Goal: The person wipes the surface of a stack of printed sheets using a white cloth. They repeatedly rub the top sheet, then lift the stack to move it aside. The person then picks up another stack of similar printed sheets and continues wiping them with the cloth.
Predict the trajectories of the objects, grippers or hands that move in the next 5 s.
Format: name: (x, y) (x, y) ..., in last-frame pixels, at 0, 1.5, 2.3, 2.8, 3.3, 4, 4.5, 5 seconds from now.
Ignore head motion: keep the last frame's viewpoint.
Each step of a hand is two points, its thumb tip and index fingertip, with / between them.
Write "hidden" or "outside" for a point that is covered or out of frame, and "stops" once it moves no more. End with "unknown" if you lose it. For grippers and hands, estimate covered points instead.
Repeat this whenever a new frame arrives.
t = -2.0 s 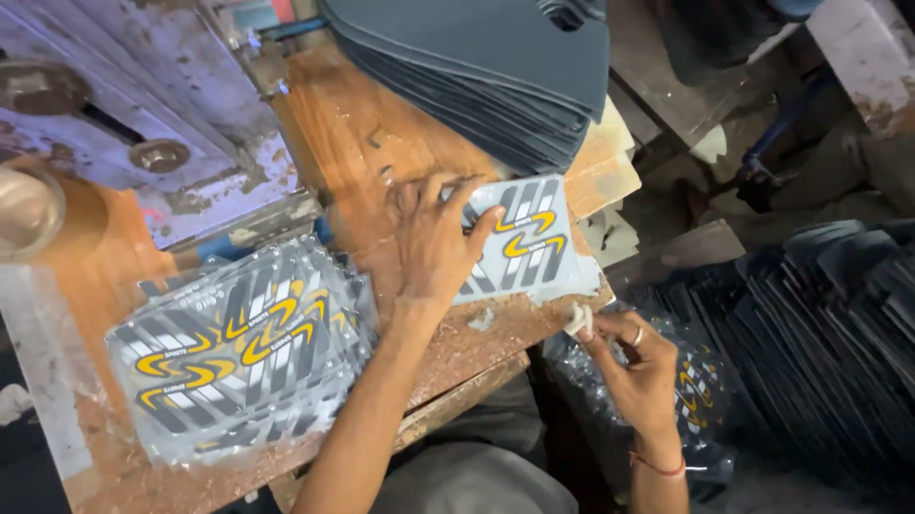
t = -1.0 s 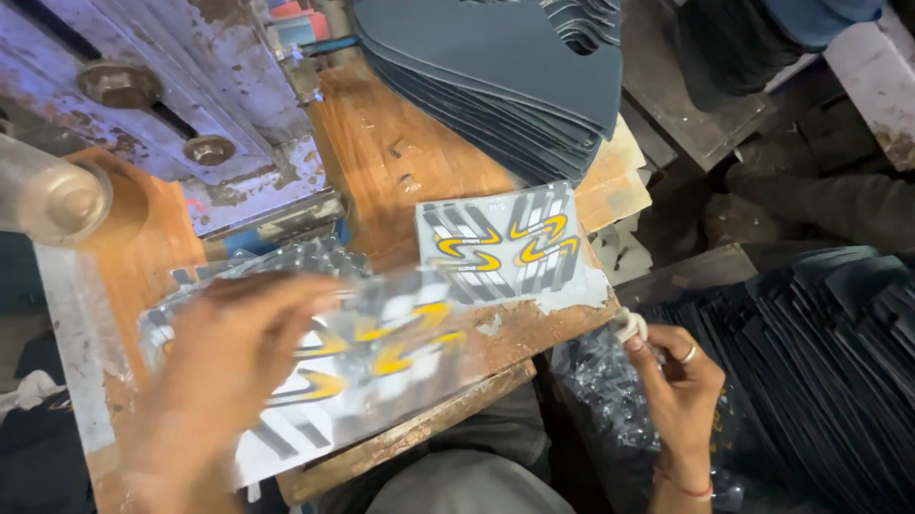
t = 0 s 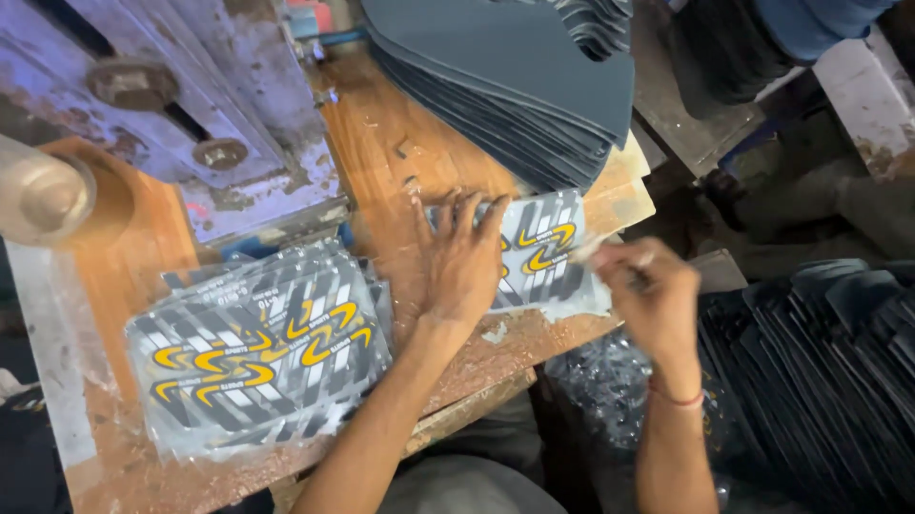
white cloth: (586, 251) (579, 256) (585, 235) (539, 313) (632, 337) (480, 329) stops
thick stack of printed sheets: (257, 351) (257, 351) (257, 351) (257, 351) (257, 351) (269, 341) (296, 340) (278, 345)
clear sheet with yellow and grey print: hidden hidden (511, 256) (511, 256) (515, 270) (252, 343) hidden hidden
left hand: (500, 243)/(504, 198) (442, 295)/(434, 236) (508, 224)/(498, 202) (507, 224)/(497, 212) (478, 276)/(487, 262) (119, 353)/(70, 328) (214, 376)/(138, 353) (193, 362)/(171, 326)
right hand: (595, 264)/(595, 255) (580, 256)/(585, 242) (588, 252)/(590, 245) (533, 339)/(530, 321) (646, 348)/(648, 342) (394, 353)/(412, 303) (337, 365)/(386, 311) (328, 386)/(372, 339)

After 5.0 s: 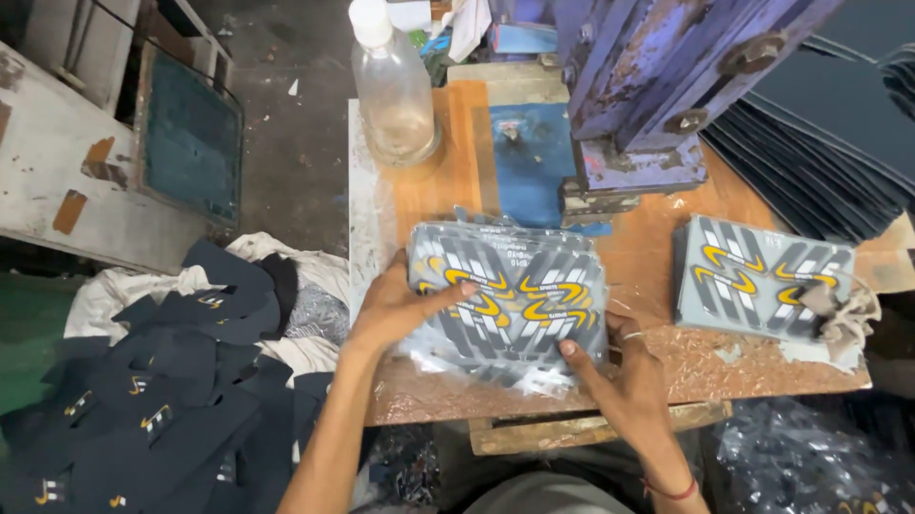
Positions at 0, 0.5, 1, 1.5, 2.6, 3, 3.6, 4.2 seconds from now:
thick stack of printed sheets: (506, 303) (493, 316) (515, 328) (514, 305) (489, 315) (501, 295) (478, 302) (507, 301)
left hand: (469, 291)/(438, 261) (457, 343)/(447, 283) (442, 394)/(411, 311) (463, 347)/(432, 265) (433, 369)/(363, 287) (447, 362)/(377, 278) (580, 369)/(600, 344) (393, 375)/(353, 196)
right hand: (565, 346)/(600, 319) (566, 360)/(601, 313) (585, 385)/(630, 275) (556, 353)/(583, 275) (540, 368)/(557, 282) (548, 358)/(568, 278) (555, 349)/(554, 286) (547, 352)/(571, 282)

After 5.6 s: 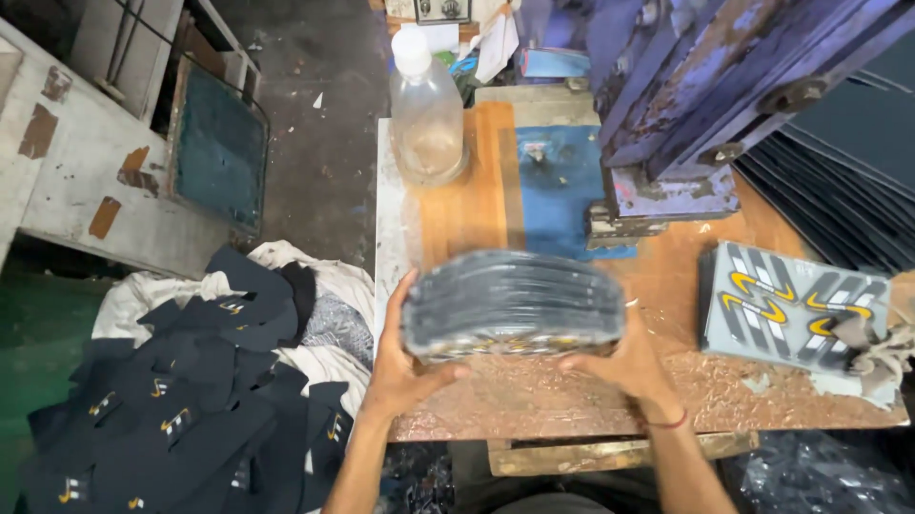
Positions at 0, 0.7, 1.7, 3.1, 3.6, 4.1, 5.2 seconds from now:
thick stack of printed sheets: (512, 307) (515, 317) (520, 351) (524, 341) (520, 358) (517, 362) (446, 329)
clear plastic bottle: (426, 110) (426, 110) (426, 110) (426, 110) (426, 110) (426, 110) (417, 84)
left hand: (468, 370)/(411, 273) (480, 380)/(433, 276) (484, 386)/(421, 286) (497, 385)/(452, 306) (491, 397)/(440, 309) (490, 400)/(447, 328) (404, 330)/(399, 312)
right hand: (552, 370)/(587, 273) (548, 378)/(586, 282) (568, 397)/(612, 277) (556, 383)/(585, 295) (561, 408)/(573, 345) (559, 393)/(569, 329) (406, 188)/(449, 109)

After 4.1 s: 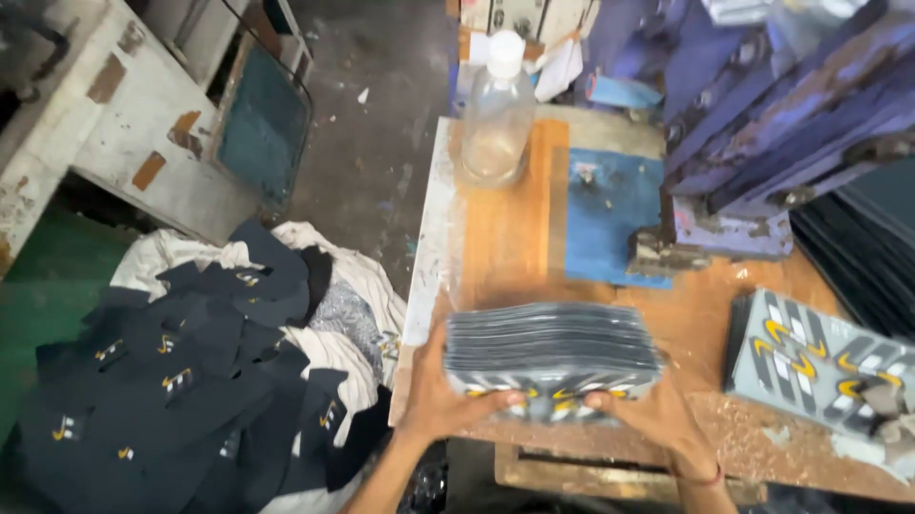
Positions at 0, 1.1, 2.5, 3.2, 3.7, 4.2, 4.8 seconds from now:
thick stack of printed sheets: (550, 360) (478, 320) (502, 158) (504, 181) (508, 182) (482, 157) (421, 161)
clear plastic bottle: (496, 114) (504, 75) outside outside outside hidden hidden
brown tape roll: hidden (488, 166) outside outside outside hidden hidden
left hand: (517, 395)/(482, 318) (433, 316)/(427, 298) (470, 162)/(442, 173) (476, 189)/(453, 186) (478, 185)/(455, 190) (443, 163)/(437, 163) (366, 205)/(346, 192)
right hand: (580, 400)/(596, 339) (464, 175)/(516, 105) outside outside outside (489, 312)/(490, 281) (796, 482)/(805, 462)

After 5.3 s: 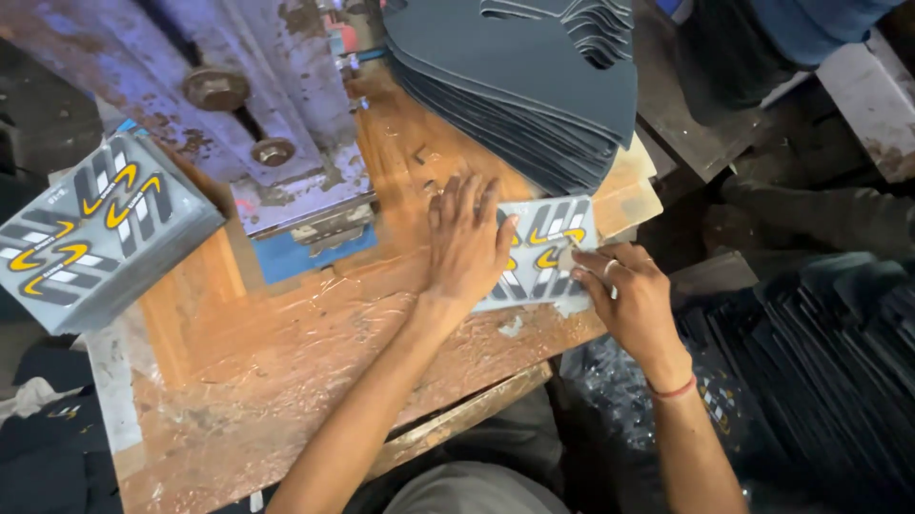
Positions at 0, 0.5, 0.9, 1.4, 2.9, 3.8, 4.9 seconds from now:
white cloth: (583, 267) (541, 194) (587, 213) (555, 303) (555, 298) (550, 221) (565, 308)
clear sheet with yellow and grey print: hidden hidden hidden hidden (527, 243) (323, 361) (314, 362)
left hand: (514, 222)/(492, 178) (514, 215)/(509, 188) (512, 215)/(508, 191) (513, 214)/(506, 198) (509, 211)/(511, 191) (402, 301)/(390, 251) (520, 224)/(519, 206)
right hand: (575, 275)/(576, 251) (548, 231)/(538, 222) (594, 245)/(582, 234) (574, 327)/(564, 313) (571, 317)/(562, 313) (553, 233)/(563, 205) (579, 313)/(567, 298)

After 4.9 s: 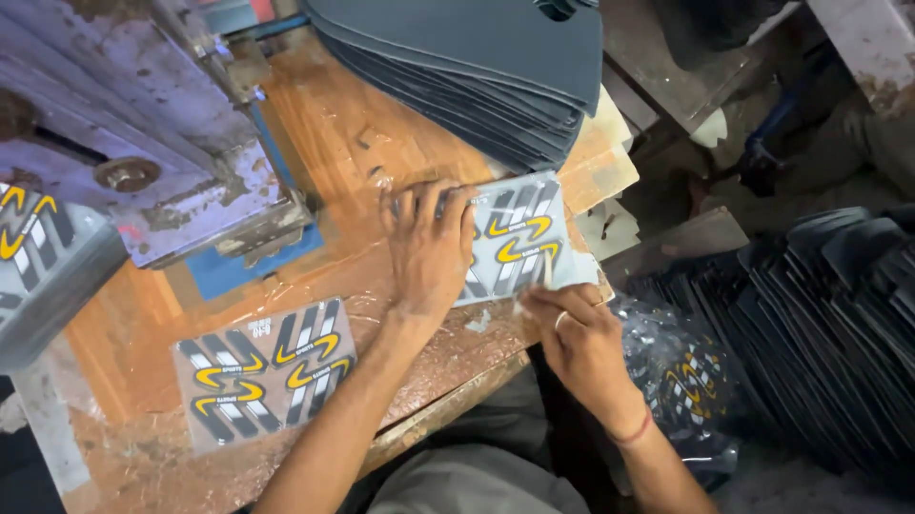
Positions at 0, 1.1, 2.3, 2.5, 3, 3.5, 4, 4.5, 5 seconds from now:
white cloth: (529, 303) (517, 343) (585, 293) (571, 263) (536, 268) (515, 259) (622, 294) (575, 271) (493, 277)
clear sheet with yellow and grey print: (486, 243) (444, 373) (450, 363) (475, 299) (477, 262) (465, 271) (467, 343) (271, 382) (262, 375)
clear sheet with yellow and grey print: hidden (449, 301) (462, 347) (495, 227) (491, 225) (486, 225) stops
left hand: (474, 212)/(470, 191) (425, 368)/(401, 331) (398, 364)/(401, 361) (418, 285)/(417, 278) (446, 229)/(438, 225) (444, 267)/(443, 252) (451, 347)/(447, 335) (323, 347)/(301, 312) (456, 222)/(457, 204)
right hand: (545, 306)/(530, 293) (524, 366)/(521, 349) (575, 297)/(578, 289) (578, 256)/(580, 253) (552, 279)/(560, 267) (534, 271)/(535, 262) (652, 307)/(640, 289) (585, 281)/(593, 261) (485, 277)/(469, 264)

